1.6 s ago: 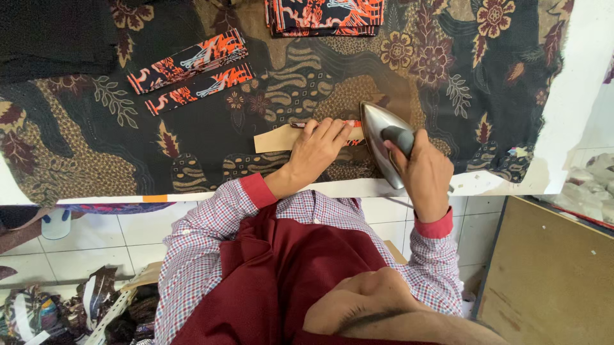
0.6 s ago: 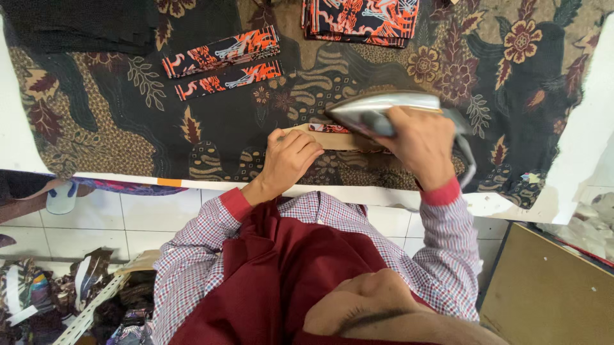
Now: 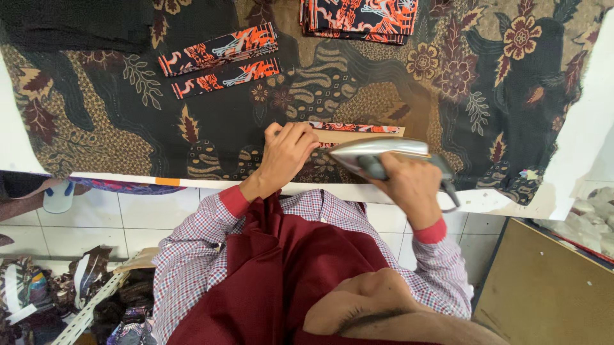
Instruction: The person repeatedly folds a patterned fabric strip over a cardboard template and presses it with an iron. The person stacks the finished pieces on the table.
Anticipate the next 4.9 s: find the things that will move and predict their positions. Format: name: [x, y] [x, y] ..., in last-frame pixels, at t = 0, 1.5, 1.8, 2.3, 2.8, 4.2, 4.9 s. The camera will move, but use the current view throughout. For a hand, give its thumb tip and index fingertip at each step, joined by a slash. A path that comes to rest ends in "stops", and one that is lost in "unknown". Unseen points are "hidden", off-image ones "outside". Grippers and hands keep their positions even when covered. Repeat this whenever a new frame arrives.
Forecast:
silver and grey clothes iron: [386, 159] [518, 101] [518, 101] [518, 101] [518, 101] [520, 102] [415, 145]
tan cardboard template strip: [338, 137] [262, 128] [217, 128] stops
orange and black patterned fabric strip: [355, 129] [384, 128] [375, 127] [381, 127] [384, 122] [365, 124] [354, 129]
left hand: [318, 144]/[314, 140] [228, 123]/[234, 111] [263, 134]/[265, 124] [332, 152]/[339, 142] [337, 133]/[342, 125] [350, 144]/[369, 128] [329, 136]/[320, 125]
right hand: [363, 171]/[385, 166] [384, 148]/[391, 143] [381, 157]/[378, 149] [363, 160]/[377, 136] [389, 138]/[391, 135] [507, 117]/[522, 115] [396, 157]/[419, 146]

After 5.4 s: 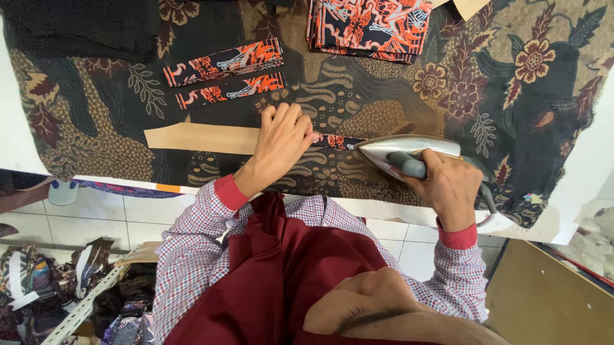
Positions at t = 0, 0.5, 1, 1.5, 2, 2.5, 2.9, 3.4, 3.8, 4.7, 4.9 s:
silver and grey clothes iron: [414, 159] [368, 146] [391, 147] [522, 123] [534, 105] stops
orange and black patterned fabric strip: [351, 143] [302, 138] [323, 144] [358, 151] [350, 160] [199, 116] [192, 106] [230, 122] stops
orange and black patterned fabric strip: [372, 26] [372, 26] [372, 26] [372, 26] [372, 26] [372, 26] [372, 26] [372, 26] [372, 11] [360, 141] [360, 145]
left hand: [316, 138]/[308, 132] [304, 129]/[305, 123] [309, 139]/[313, 132] [322, 136]/[321, 124] [320, 140]/[321, 134] [191, 100]/[183, 96] [183, 92]/[159, 82] [319, 66]/[326, 46] [340, 24]/[341, 20] [258, 147]/[260, 119] [263, 145]/[262, 138]
right hand: [396, 170]/[419, 161] [352, 163]/[372, 153] [367, 152]/[396, 151] [533, 128]/[540, 123] [398, 160]/[407, 134] [297, 76]/[296, 73] [280, 65]/[284, 63] [399, 47]/[398, 23] [394, 53]/[398, 27] [390, 163]/[384, 150] [373, 170]/[381, 157]

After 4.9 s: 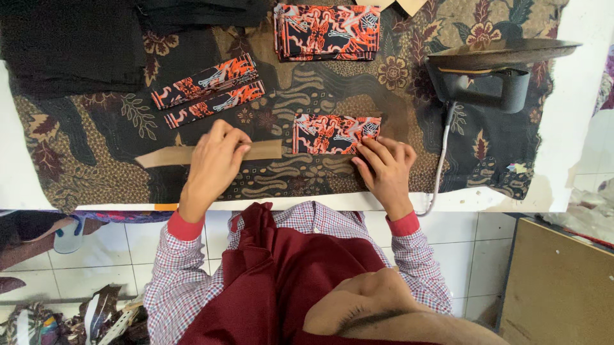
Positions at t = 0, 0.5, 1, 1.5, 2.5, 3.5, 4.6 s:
silver and grey clothes iron: [487, 74] [487, 74] [487, 74] [487, 74] [487, 74] [487, 74] [419, 138]
tan cardboard template strip: [211, 153] [320, 138] [318, 135] [318, 136] [322, 137] stops
orange and black patterned fabric strip: [337, 134] [336, 131] [336, 131] [336, 131] [344, 130] [350, 133] [345, 134]
left hand: [248, 148]/[246, 142] [290, 136]/[292, 125] [280, 130]/[274, 114] [285, 136]/[295, 126] [342, 150]/[339, 142] [336, 141]/[357, 124] [345, 142]/[358, 123]
right hand: [355, 158]/[360, 144] [378, 141]/[382, 138] [377, 137]/[400, 123] [375, 139]/[393, 129] [371, 150]/[373, 145] [375, 144]/[381, 122] [433, 141]/[442, 141]

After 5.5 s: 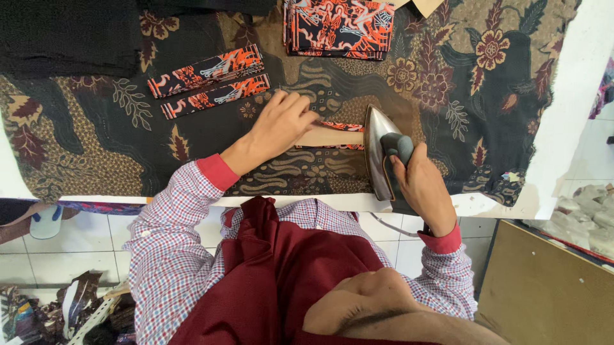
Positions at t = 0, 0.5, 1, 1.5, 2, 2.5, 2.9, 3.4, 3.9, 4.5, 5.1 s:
silver and grey clothes iron: [388, 155] [388, 138] [346, 111] [405, 159] [347, 153] [427, 108] [481, 84] stops
tan cardboard template strip: [321, 137] [322, 137] [315, 139] [326, 135] [316, 133] [321, 133] [318, 134] [257, 133] [189, 138] stops
orange and black patterned fabric strip: [341, 129] [335, 130] [317, 146] [342, 129] [341, 135] [341, 135] [341, 135] [348, 135] [343, 136] [353, 134] [353, 131]
left hand: [308, 123]/[312, 118] [300, 130]/[307, 122] [308, 160]/[298, 135] [303, 144]/[297, 140] [293, 137]/[294, 130] [284, 136]/[290, 116] [282, 132]/[291, 119] [209, 135]/[220, 120] [317, 163]/[322, 155] [325, 152]/[331, 139] [323, 132]/[329, 124]
right hand: [394, 158]/[413, 160] [385, 139]/[408, 132] [328, 126]/[353, 113] [397, 170]/[414, 160] [333, 166]/[353, 157] [434, 109]/[440, 109] [438, 130]/[458, 127] [371, 150]/[375, 145] [366, 160]/[360, 148] [354, 160]/[367, 134] [377, 137]/[385, 139]

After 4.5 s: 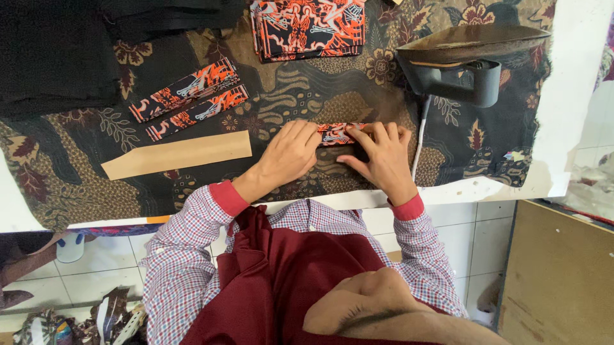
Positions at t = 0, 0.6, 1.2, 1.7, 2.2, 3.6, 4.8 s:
silver and grey clothes iron: [458, 64] [458, 64] [458, 64] [464, 58] [394, 136] [376, 137] [397, 131]
orange and black patterned fabric strip: [330, 134] [332, 130] [331, 127] [326, 127] [325, 130] [301, 135] [309, 135]
left hand: [311, 153]/[314, 140] [306, 133]/[310, 124] [325, 141]/[339, 128] [322, 143]/[337, 127] [314, 139]/[321, 127] [287, 134]/[277, 133] [284, 132]/[278, 127]
right hand: [340, 157]/[350, 128] [363, 129]/[373, 130] [363, 128]/[375, 128] [452, 86]/[462, 80] [386, 148]/[409, 138] [371, 151]/[387, 136] [389, 131]/[417, 118]

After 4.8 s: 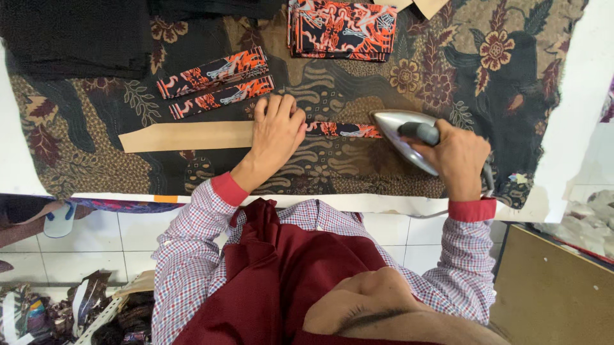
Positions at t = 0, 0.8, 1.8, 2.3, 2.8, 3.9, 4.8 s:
silver and grey clothes iron: [414, 140] [497, 79] stops
tan cardboard template strip: [193, 136] [193, 136] [193, 136] [193, 136] [193, 136] [201, 157] [321, 137]
orange and black patterned fabric strip: [336, 129] [335, 129] [221, 103] stops
orange and black patterned fabric strip: [342, 29] [342, 29] [342, 29] [347, 23] [351, 24] [341, 139] [340, 138]
left hand: [305, 128]/[301, 121] [304, 129]/[303, 123] [187, 106]/[170, 93] [315, 44]/[317, 39] [320, 23]/[319, 22] [220, 153]/[215, 142] [290, 132]/[287, 119]
right hand: [405, 141]/[432, 132] [366, 142]/[371, 117] [300, 62]/[304, 52] [370, 57]/[371, 35] [362, 56]/[370, 36] [380, 161]/[369, 146] [385, 140]/[406, 128]

